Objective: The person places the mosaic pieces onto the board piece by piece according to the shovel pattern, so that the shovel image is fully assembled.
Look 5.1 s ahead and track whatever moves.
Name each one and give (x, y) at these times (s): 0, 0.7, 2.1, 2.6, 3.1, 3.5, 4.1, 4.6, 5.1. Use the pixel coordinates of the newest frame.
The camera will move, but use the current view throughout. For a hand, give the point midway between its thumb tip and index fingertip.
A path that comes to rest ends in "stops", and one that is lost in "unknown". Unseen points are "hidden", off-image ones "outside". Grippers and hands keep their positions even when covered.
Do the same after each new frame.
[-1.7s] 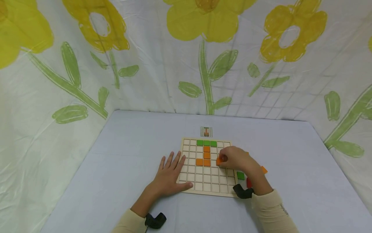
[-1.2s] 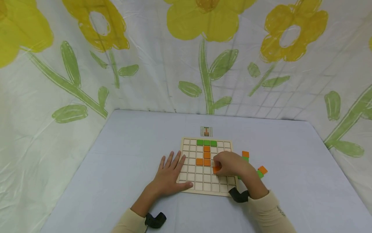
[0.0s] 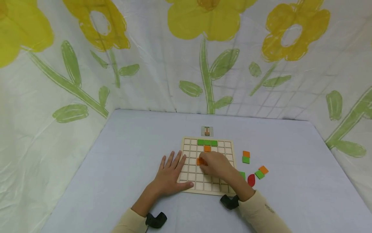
orange square tile: (199, 162) (199, 169) stops
orange square tile: (246, 154) (246, 154) (255, 164) (246, 167) (207, 169) stops
right hand: (198, 165) (198, 172) (252, 165) (241, 169) (203, 174) (207, 186) (261, 175) (261, 175) (257, 174)

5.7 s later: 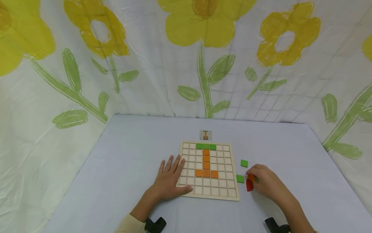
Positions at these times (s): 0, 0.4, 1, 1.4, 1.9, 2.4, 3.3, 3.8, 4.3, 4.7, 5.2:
orange square tile: (252, 177) (245, 178) (234, 182) (227, 184) (217, 185) (208, 184) (206, 182) stops
green square tile: (244, 164) (244, 164) (244, 164) (244, 164) (244, 164) (244, 164) (244, 164) (244, 164) (243, 166) (243, 170) (239, 171)
right hand: (246, 179) (240, 180) (229, 183) (222, 186) (212, 187) (204, 187) (203, 187) (221, 185) (241, 171) (241, 174) (238, 174)

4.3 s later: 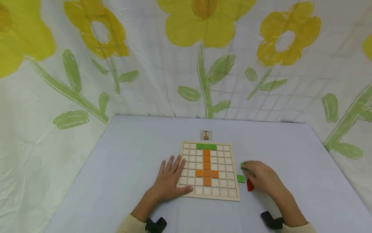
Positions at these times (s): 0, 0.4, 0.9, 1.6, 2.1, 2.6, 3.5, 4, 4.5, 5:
green square tile: (244, 166) (243, 170) (240, 171) (230, 176) (221, 179) (216, 181) (208, 183) (202, 183) (199, 182) (198, 180)
right hand: (242, 172) (241, 174) (238, 174) (228, 179) (220, 182) (215, 183) (206, 186) (201, 186) (198, 186) (198, 187)

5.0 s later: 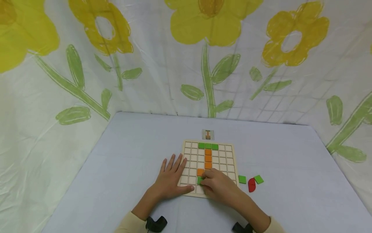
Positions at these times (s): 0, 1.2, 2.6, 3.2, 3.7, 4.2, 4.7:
green square tile: (242, 179) (242, 179) (243, 182) (243, 182) (240, 183) (238, 183) (236, 184)
right hand: (199, 187) (246, 186) (241, 184) (241, 185) (238, 185) (236, 186) (234, 186)

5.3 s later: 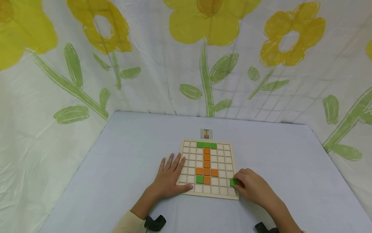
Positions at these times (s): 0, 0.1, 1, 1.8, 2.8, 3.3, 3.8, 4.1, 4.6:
green square tile: (234, 183) (233, 182) (222, 183) (215, 183) hidden hidden hidden (215, 181) (215, 181)
right hand: (232, 184) (232, 185) (219, 186) (213, 184) (197, 185) (195, 185) (207, 188) (225, 184) (247, 184)

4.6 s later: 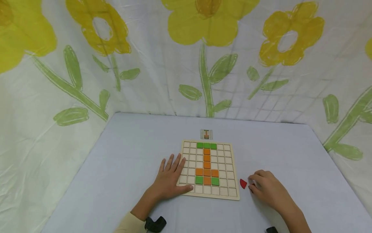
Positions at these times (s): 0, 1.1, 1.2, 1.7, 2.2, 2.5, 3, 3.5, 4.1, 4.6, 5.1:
green square tile: hidden (257, 187) (257, 187) (252, 188) (248, 187) (247, 187) (246, 186) (244, 186) (244, 185) (239, 186) (231, 186)
red quarter-circle tile: (252, 188) (250, 189) (250, 189) (244, 189) (244, 190) (243, 190) (242, 190) (242, 190) (242, 190) hidden hidden
right hand: (248, 184) (252, 189) (252, 189) (247, 189) (243, 189) (242, 189) (241, 188) (239, 187) (238, 187) (235, 187) (227, 188)

